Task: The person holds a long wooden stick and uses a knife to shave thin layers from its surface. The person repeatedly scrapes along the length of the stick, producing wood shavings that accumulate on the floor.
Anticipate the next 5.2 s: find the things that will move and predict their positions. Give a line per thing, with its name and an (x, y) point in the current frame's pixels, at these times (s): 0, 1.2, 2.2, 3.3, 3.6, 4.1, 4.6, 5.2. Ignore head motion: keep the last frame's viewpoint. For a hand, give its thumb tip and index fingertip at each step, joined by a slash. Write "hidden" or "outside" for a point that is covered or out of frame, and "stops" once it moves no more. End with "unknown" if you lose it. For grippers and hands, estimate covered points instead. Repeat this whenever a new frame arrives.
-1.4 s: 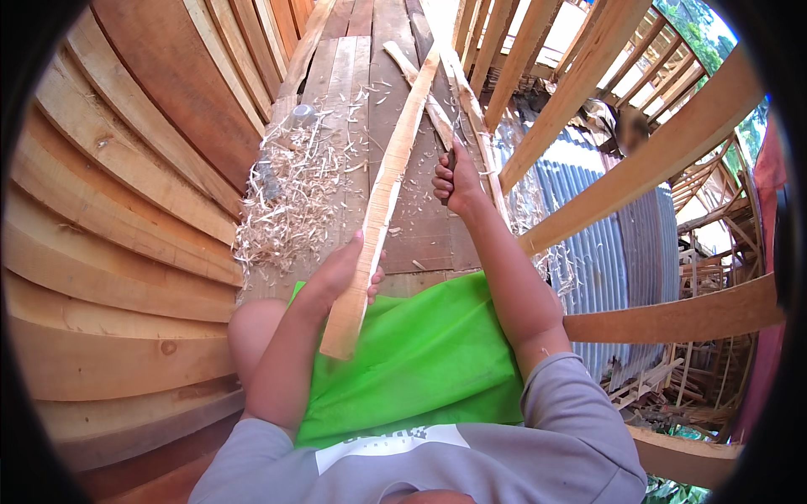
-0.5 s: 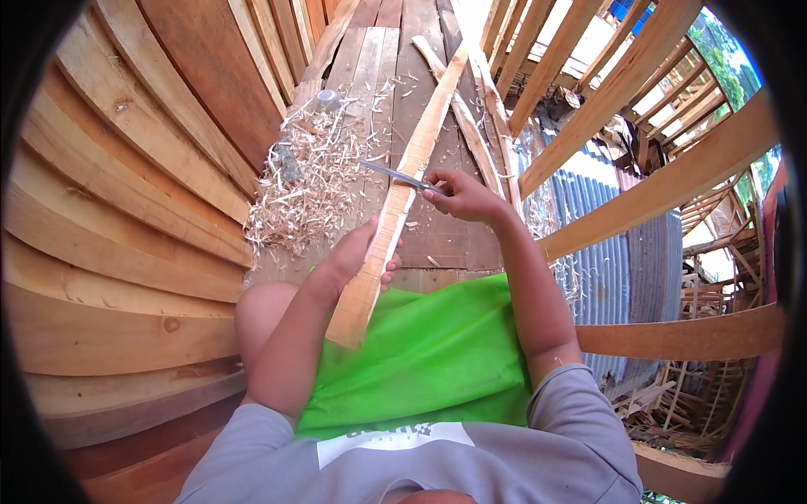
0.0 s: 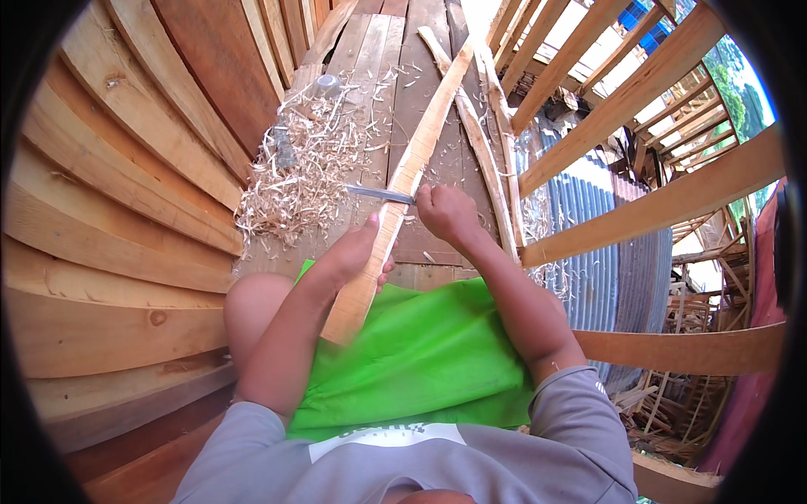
long flat tapered wooden stick: (402, 188) (393, 182) (395, 177) (396, 168) (398, 164) (401, 178) (404, 178) (396, 176)
knife with dark handle: (391, 197) (411, 159) (370, 206) (371, 192) (371, 202) (406, 161) (423, 148) (409, 160)
left hand: (376, 212)/(394, 245) (366, 202)/(390, 235) (381, 211)/(383, 235) (380, 211)/(380, 231) (381, 217)/(383, 235) (387, 228)/(393, 244) (385, 226)/(393, 247) (380, 219)/(386, 240)
right hand: (422, 185)/(435, 210) (435, 164)/(439, 187) (407, 188)/(421, 214) (416, 180)/(423, 206) (412, 181)/(421, 205) (432, 158)/(435, 187) (446, 151)/(447, 176) (438, 153)/(441, 174)

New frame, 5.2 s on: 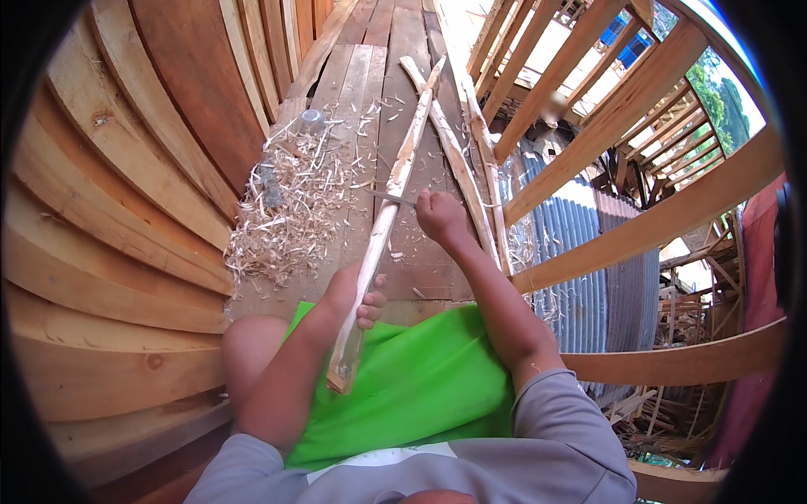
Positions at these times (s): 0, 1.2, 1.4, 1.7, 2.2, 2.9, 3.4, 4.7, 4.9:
knife with dark handle: (396, 199) (403, 187) (400, 188) (417, 167) (379, 198) (409, 171) (402, 181) (388, 199) (415, 171)
right hand: (424, 191)/(427, 211) (427, 188)/(430, 209) (424, 186)/(430, 208) (445, 168)/(449, 186) (411, 193)/(423, 215) (431, 177)/(433, 203) (428, 179)/(433, 203) (421, 185)/(430, 208) (440, 174)/(443, 194)

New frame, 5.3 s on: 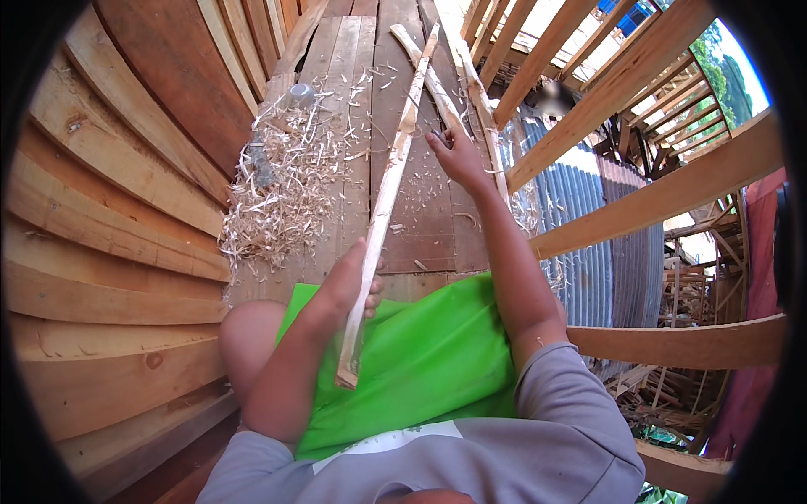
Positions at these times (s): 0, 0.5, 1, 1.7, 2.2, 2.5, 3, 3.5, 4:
long flat tapered wooden stick: (386, 198) (384, 198) (385, 196) (386, 195) (390, 189) (383, 179) (386, 176) (383, 184) (390, 182)
knife with dark handle: (443, 130) (402, 117) (443, 125) (403, 110) (410, 147) (393, 168) (409, 172) (374, 189) (405, 156)
left hand: (361, 238)/(380, 268) (360, 239)/(382, 268) (360, 237)/(380, 266) (367, 236)/(382, 260) (366, 222)/(397, 234) (355, 212)/(392, 222) (356, 207)/(394, 227) (348, 212)/(383, 238) (348, 219)/(395, 234)
right hand: (432, 135)/(442, 146) (413, 139)/(425, 164) (447, 122)/(446, 150) (410, 132)/(411, 150) (424, 161)/(427, 166) (418, 191)/(427, 194) (413, 193)/(417, 207) (395, 204)/(413, 221) (386, 201)/(399, 209)

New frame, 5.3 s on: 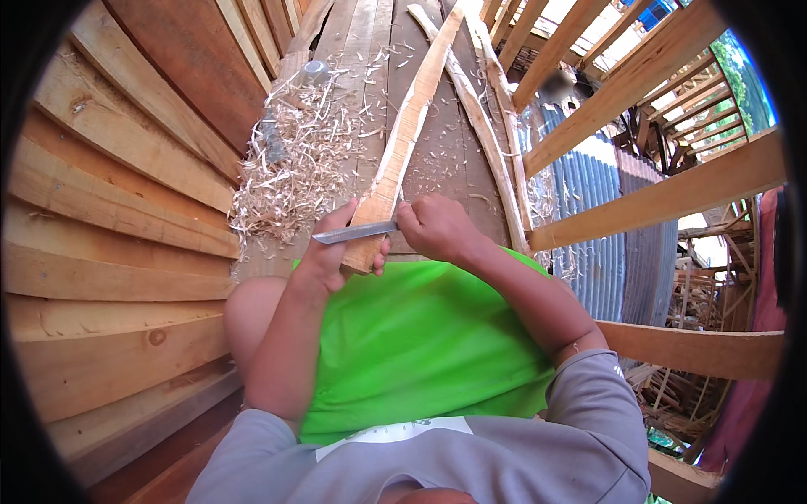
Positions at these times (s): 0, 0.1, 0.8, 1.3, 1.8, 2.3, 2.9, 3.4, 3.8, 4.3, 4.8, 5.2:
knife with dark handle: (366, 231) (366, 227) (399, 162) (394, 184) (368, 221) (376, 204) (390, 163) (392, 171) (400, 146) (399, 139) (379, 158) (392, 142)
right hand: (403, 201)/(419, 224) (403, 204)/(418, 227) (431, 160)/(439, 186) (426, 190)/(426, 193) (404, 195)/(423, 219) (415, 182)/(428, 203) (425, 158)/(437, 181) (426, 177)/(433, 184) (418, 161)/(439, 179) (420, 154)/(437, 173) (409, 165)/(423, 181) (413, 163)/(427, 178)

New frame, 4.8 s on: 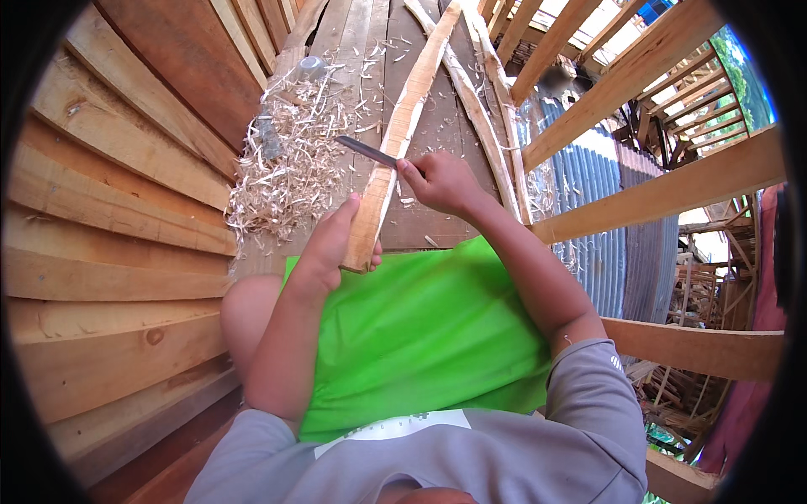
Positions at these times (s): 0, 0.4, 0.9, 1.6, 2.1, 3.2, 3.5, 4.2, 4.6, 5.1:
long flat tapered wooden stick: (400, 129) (396, 128) (395, 127) (415, 126) (420, 93) outside (348, 3) (214, 83) (215, 119) (223, 120)
knife with dark handle: (373, 154) (385, 137) (398, 128) (416, 119) (425, 91) (490, 91) (410, 159) (398, 131) (356, 150) (353, 171)
left hand: (352, 194)/(370, 218) (349, 194)/(369, 215) (330, 188)/(368, 213) (362, 190)/(387, 221) (405, 205)/(404, 222) outside outside (324, 105)/(311, 111) (302, 118)/(292, 127) (305, 118)/(301, 122)
right hand: (403, 160)/(418, 176) (407, 157)/(421, 173) (408, 156)/(425, 177) (398, 142)/(412, 168) (400, 135)/(410, 142) (441, 112)/(434, 112) (397, 161)/(384, 181) (392, 148)/(388, 165) (369, 164)/(369, 177) (368, 188)/(367, 204)

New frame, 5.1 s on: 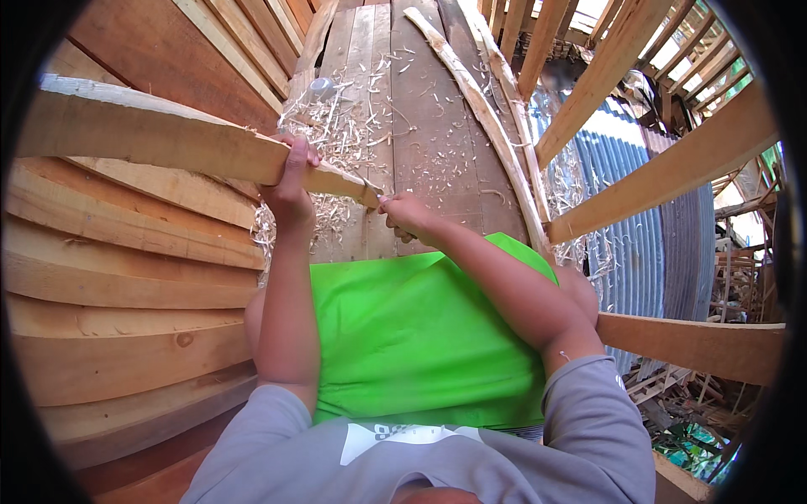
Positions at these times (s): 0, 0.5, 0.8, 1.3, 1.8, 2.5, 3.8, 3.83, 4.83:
long flat tapered wooden stick: (227, 151) (218, 169) (221, 165) (218, 173) (226, 160) (215, 170) (211, 169) (213, 167) (211, 145)
knife with dark handle: (366, 183) (353, 183) (347, 168) (356, 182) (373, 182) (364, 185) (337, 164) (343, 166) (362, 185)
left hand: (299, 141)/(296, 145) (259, 159)/(261, 155) (290, 166)/(284, 150) (277, 174)/(272, 155) (288, 164)/(285, 144) (273, 166)/(267, 149) (270, 176)/(266, 155) (271, 178)/(269, 156) (257, 149)/(244, 127)
right hand: (382, 198)/(382, 214) (371, 189)/(379, 204) (372, 183)/(375, 203) (378, 196)/(380, 215) (383, 193)/(387, 214) (376, 190)/(383, 211) (363, 184)/(374, 213) (368, 184)/(379, 213) (381, 192)/(400, 219)

